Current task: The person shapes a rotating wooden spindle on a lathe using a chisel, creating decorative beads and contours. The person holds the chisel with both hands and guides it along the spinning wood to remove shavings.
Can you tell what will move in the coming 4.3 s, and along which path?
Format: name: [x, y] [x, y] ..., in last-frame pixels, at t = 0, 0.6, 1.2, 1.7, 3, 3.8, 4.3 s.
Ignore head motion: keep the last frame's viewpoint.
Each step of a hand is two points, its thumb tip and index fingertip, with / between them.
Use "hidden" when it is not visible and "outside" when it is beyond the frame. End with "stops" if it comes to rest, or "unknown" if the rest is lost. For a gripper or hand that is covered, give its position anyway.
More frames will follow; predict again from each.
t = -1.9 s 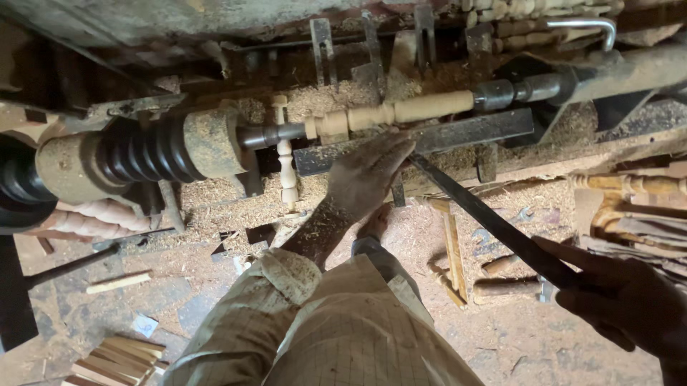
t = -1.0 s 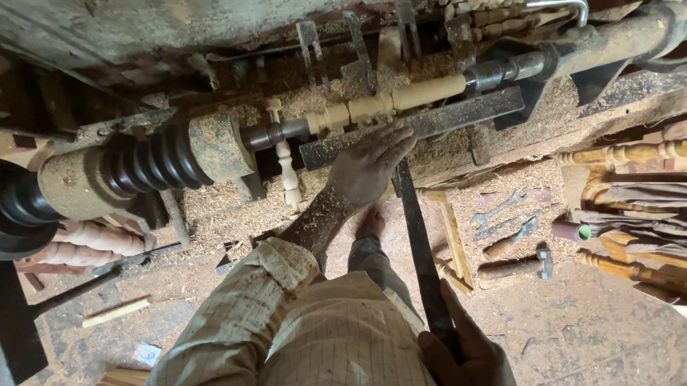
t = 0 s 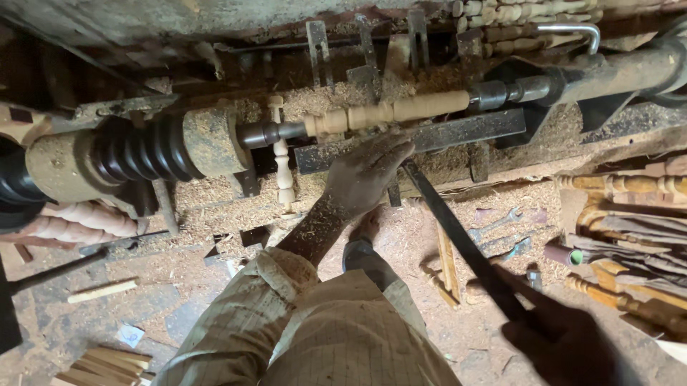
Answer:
long dark metal chisel: [456, 234] [415, 254] [445, 232] [444, 226] [444, 215] [455, 231] [420, 242]
left hand: [405, 157]/[412, 147] [385, 156]/[402, 149] [400, 159]/[406, 152] [379, 152]/[392, 148] [376, 150]/[387, 138] [389, 148]/[403, 140] [385, 160]/[405, 150]
right hand: [504, 330]/[507, 276] [424, 344]/[446, 296] [493, 328]/[492, 268] [492, 309]/[484, 259] [496, 297]/[484, 242] [495, 313]/[493, 266] [437, 340]/[457, 286]

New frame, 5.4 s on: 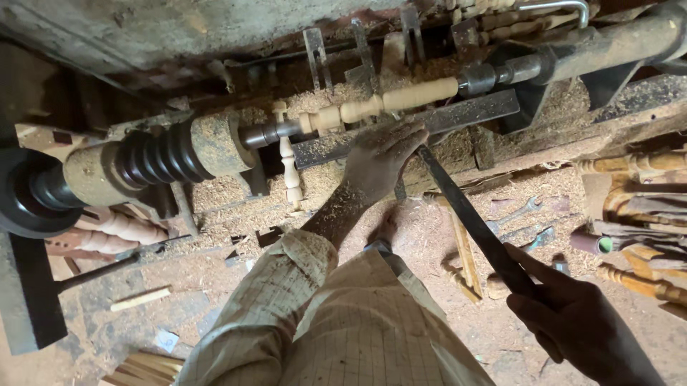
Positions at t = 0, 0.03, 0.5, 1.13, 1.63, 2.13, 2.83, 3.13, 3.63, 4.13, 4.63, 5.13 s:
long dark metal chisel: [470, 219] [471, 218] [471, 209] [499, 216] [461, 223] [467, 233] [507, 194] [502, 196] [448, 240] [432, 234] [485, 218] [491, 213]
left hand: [415, 141]/[425, 135] [415, 142]/[425, 136] [407, 136]/[423, 128] [437, 143]/[448, 131] [391, 153]/[432, 120] [445, 154]/[445, 131] [430, 127]/[439, 123] [428, 145]/[438, 129] [422, 153]/[433, 142] [434, 156]/[453, 142] [449, 143]/[448, 138] [453, 142]/[462, 133]
right hand: [510, 297]/[508, 264] [514, 296]/[510, 267] [527, 291]/[520, 249] [545, 299]/[545, 261] [460, 313]/[486, 277] [475, 333]/[497, 281] [585, 269]/[572, 226] [570, 271]/[557, 225] [472, 339]/[484, 291] [411, 318]/[446, 288] [536, 327]/[542, 277] [531, 316]/[542, 265]

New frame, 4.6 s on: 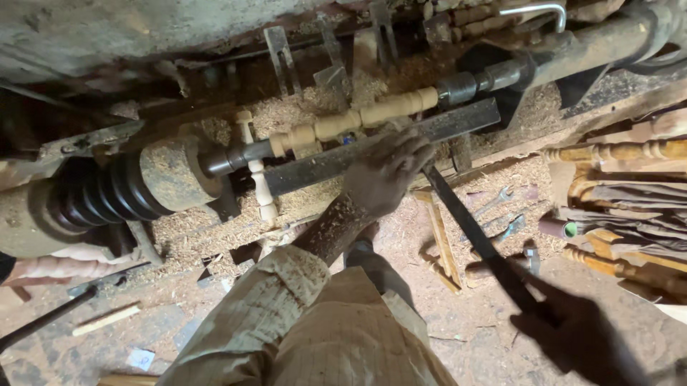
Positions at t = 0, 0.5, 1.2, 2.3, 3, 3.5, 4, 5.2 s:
long dark metal chisel: [467, 223] [473, 218] [446, 237] [464, 227] [454, 237] [496, 207] [511, 177] [420, 242]
left hand: [429, 150]/[427, 144] [432, 149]/[441, 139] [430, 160]/[441, 143] [435, 146]/[436, 141] [445, 155]/[441, 140] [437, 139]/[441, 137] [424, 122]/[422, 117] [428, 150]/[433, 139]
right hand: [518, 325]/[521, 274] [513, 316]/[521, 265] [449, 332]/[474, 285] [505, 328]/[511, 286] [458, 332]/[481, 282] [556, 300]/[552, 248] [569, 227]/[539, 181] [411, 337]/[442, 291]

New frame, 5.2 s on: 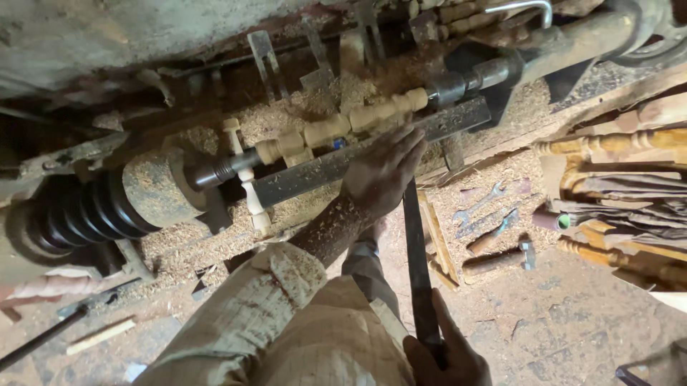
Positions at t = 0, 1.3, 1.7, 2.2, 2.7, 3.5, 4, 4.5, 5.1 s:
long dark metal chisel: [416, 244] [484, 216] [509, 181] [457, 230] [465, 233] [474, 207] [433, 247] [432, 241] [488, 203]
left hand: [420, 151]/[425, 140] [423, 153]/[439, 136] [430, 144]/[423, 126] [428, 148]/[437, 135] [417, 160]/[424, 152] [400, 150]/[406, 138] [406, 161]/[409, 148] [422, 156]/[427, 146] [417, 143]/[416, 140]
right hand: [411, 341]/[440, 293] [539, 320]/[539, 263] [572, 235]/[551, 196] [482, 325]/[501, 295] [508, 324]/[526, 286] [537, 268]/[537, 234] [463, 331]/[475, 305] [430, 334]/[459, 304] [555, 271]/[553, 232]

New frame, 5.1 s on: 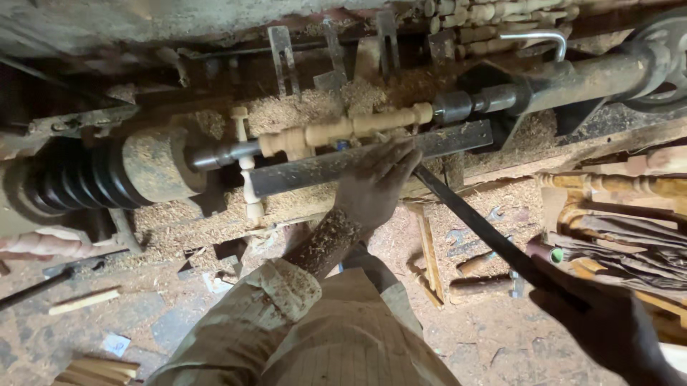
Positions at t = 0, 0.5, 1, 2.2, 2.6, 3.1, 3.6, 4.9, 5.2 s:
long dark metal chisel: [480, 225] [460, 248] [426, 254] [440, 253] [449, 254] [483, 239] [518, 198] [418, 250] [427, 254]
left hand: [418, 156]/[417, 152] [431, 159]/[433, 150] [430, 172]/[443, 160] [425, 168]/[432, 141] [423, 157]/[421, 141] [434, 151]/[432, 148] [429, 141]/[432, 137] [425, 160]/[435, 146] [431, 172]/[437, 161]
right hand: [538, 302]/[541, 263] [486, 336]/[505, 310] [414, 349]/[443, 328] [448, 348]/[474, 317] [462, 345]/[484, 315] [520, 323]/[536, 290] [574, 249]/[569, 220] [404, 342]/[436, 317] [412, 350]/[449, 314]

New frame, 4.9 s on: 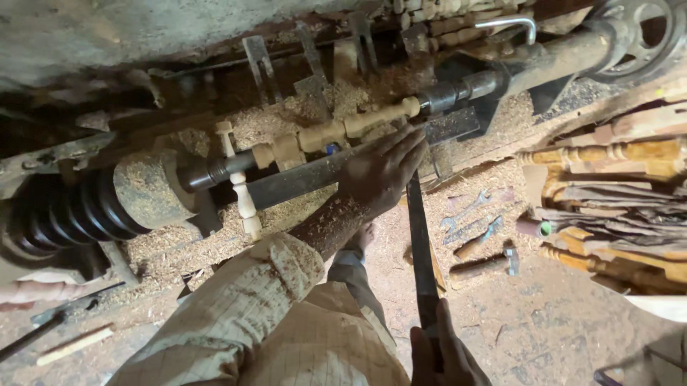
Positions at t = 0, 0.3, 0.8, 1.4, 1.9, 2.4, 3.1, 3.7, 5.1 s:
long dark metal chisel: [420, 241] [430, 244] [478, 218] [482, 188] [452, 228] [466, 217] [470, 166] [448, 206] [473, 200]
left hand: [415, 153]/[423, 138] [423, 164]/[427, 153] [412, 152]/[418, 144] [399, 138]/[397, 133] [423, 155]/[428, 146] [404, 155]/[405, 148] [373, 136]/[375, 129] [375, 143]/[380, 139] [385, 138]/[387, 133]
right hand: [419, 333]/[446, 304] [428, 340]/[459, 299] [533, 294]/[544, 254] [550, 244]/[537, 208] [485, 323]/[496, 289] [524, 297]/[526, 253] [540, 200]/[526, 172] [505, 267]/[505, 226] [529, 252]/[521, 216]

